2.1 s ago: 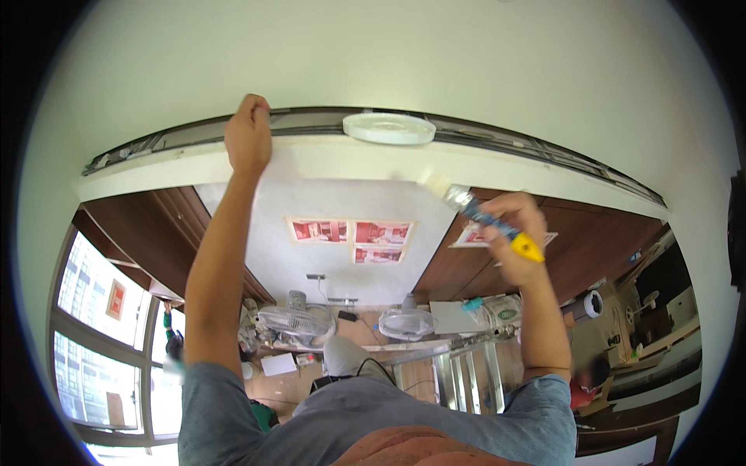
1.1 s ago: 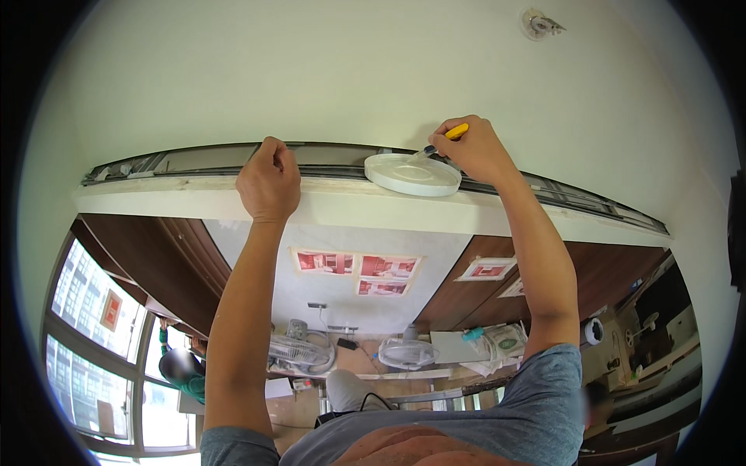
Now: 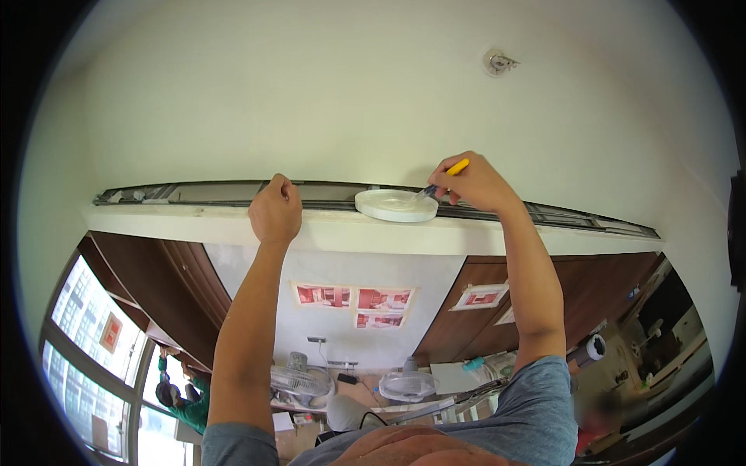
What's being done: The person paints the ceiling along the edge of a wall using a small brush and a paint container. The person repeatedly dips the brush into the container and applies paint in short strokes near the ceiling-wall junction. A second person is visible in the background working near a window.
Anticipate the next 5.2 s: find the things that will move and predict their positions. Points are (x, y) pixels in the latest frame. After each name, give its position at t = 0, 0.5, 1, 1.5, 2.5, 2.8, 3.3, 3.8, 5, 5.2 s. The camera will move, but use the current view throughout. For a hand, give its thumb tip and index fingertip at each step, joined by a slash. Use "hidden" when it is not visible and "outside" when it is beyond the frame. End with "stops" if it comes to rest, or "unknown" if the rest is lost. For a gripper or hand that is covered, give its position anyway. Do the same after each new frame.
small paintbrush with yellow and blue handle: (441, 181) (485, 16) (467, 5) (462, 1) outside outside outside outside outside outside
left hand: (287, 185)/(286, 191) (259, 183)/(260, 188) stops
right hand: (437, 176)/(436, 182) (479, 10)/(476, 3) outside outside outside outside outside outside outside outside

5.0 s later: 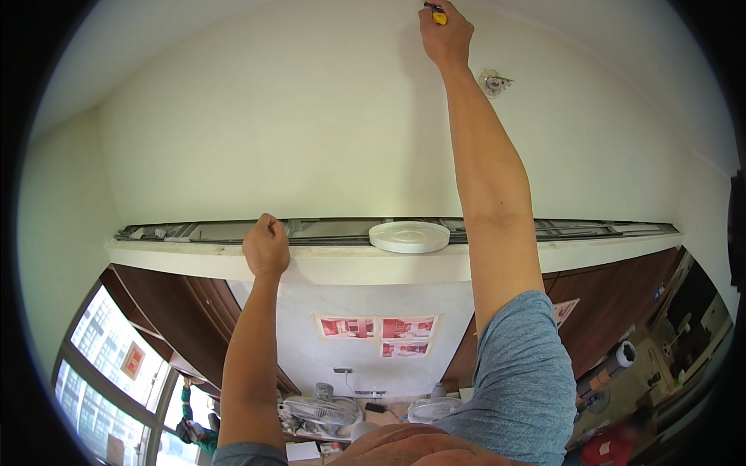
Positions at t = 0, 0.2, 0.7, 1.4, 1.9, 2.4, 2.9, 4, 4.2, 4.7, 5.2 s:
small paintbrush with yellow and blue handle: (435, 12) (433, 11) (429, 10) (424, 9) (422, 8) (420, 7) (414, 7) (404, 6) (401, 6) (406, 16) (430, 21)
right hand: (426, 8)/(430, 1) (425, 8)/(429, 0) (421, 6)/outside (416, 7)/(419, 0) (414, 6)/(417, 0) (410, 6)/outside (406, 6)/outside (397, 5)/outside (393, 6)/outside (398, 19)/(401, 9) (421, 25)/(421, 16)

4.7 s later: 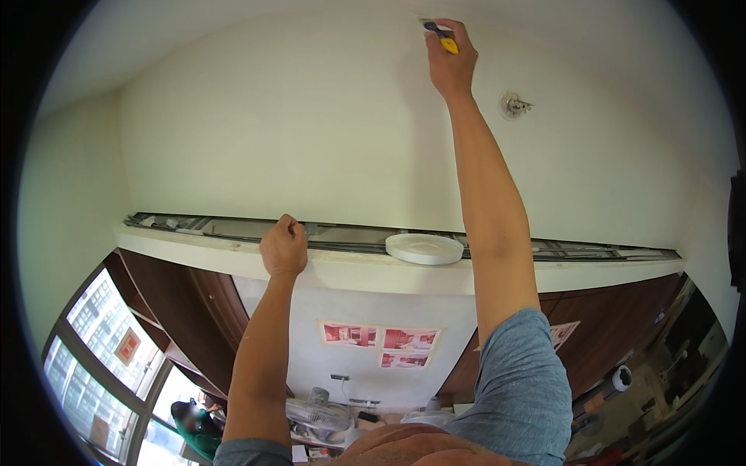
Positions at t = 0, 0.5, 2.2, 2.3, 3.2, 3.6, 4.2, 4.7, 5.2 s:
small paintbrush with yellow and blue handle: (438, 34) (460, 41) (443, 27) (443, 26) (433, 24) (429, 24) (442, 34) (474, 42) (454, 39)
right hand: (430, 36)/(434, 27) (451, 44)/(453, 35) (435, 27)/(439, 20) (435, 27)/(439, 20) (425, 26)/(429, 19) (421, 25)/(424, 17) (433, 37)/(437, 27) (469, 43)/(474, 35) (450, 41)/(451, 31)

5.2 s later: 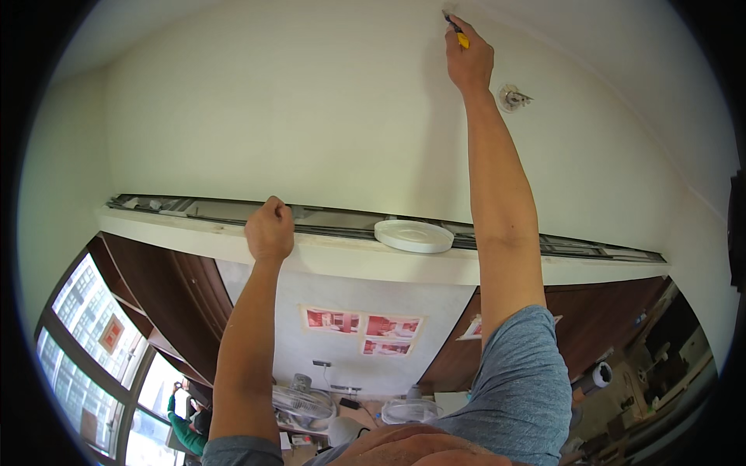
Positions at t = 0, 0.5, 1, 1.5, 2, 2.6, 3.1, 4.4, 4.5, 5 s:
small paintbrush with yellow and blue handle: (455, 27) (471, 29) (447, 23) (472, 29) (515, 190) (514, 336) (544, 360) (518, 388) stops
left hand: (280, 207)/(280, 213) (279, 207)/(279, 214) (280, 207)/(280, 213) (280, 206)/(280, 213) (284, 202)/(283, 207) (272, 199)/(270, 200) (329, 239)/(340, 231) (496, 415)/(506, 409) stops
right hand: (451, 29)/(452, 19) (462, 31)/(466, 24) (438, 27)/(442, 16) (467, 32)/(471, 26) (509, 189)/(505, 174) (514, 342)/(513, 332) (545, 359)/(543, 353) (514, 380)/(512, 381) (517, 381)/(513, 381) (513, 377)/(506, 379)

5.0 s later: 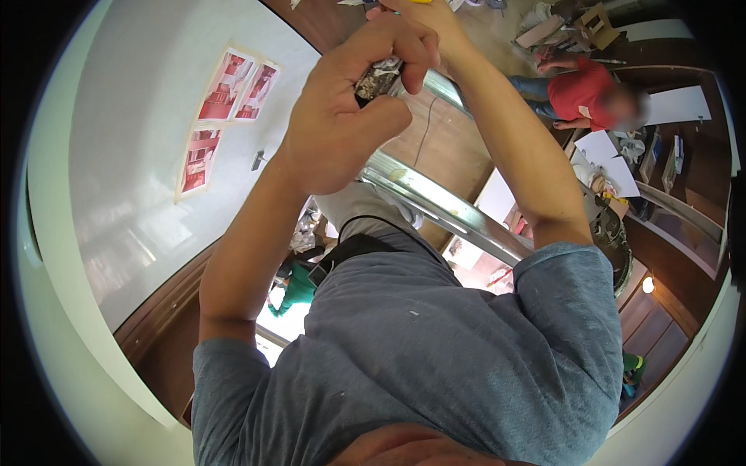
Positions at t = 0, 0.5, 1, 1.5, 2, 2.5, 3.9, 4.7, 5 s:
small paintbrush with yellow and blue handle: (410, 2) (402, 2) (394, 2) (401, 3) outside hidden hidden hidden hidden
left hand: (395, 112)/(411, 85) (388, 116)/(405, 84) (323, 156)/(292, 56) (43, 295)/(57, 294) (58, 319)/(73, 318) (64, 324)/(80, 323) (64, 318)/(80, 319) stops
right hand: outside outside outside/(373, 3) outside outside unknown

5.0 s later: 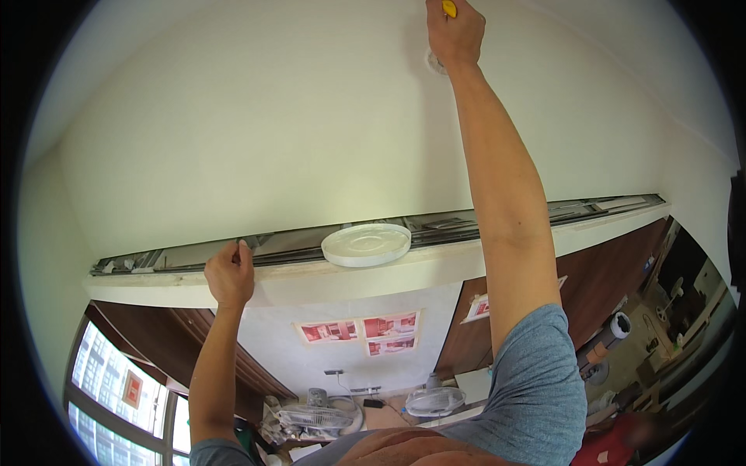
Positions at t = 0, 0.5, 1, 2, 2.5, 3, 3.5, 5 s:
small paintbrush with yellow and blue handle: (448, 6) (444, 6) (442, 5) (438, 3) (435, 1) outside outside outside

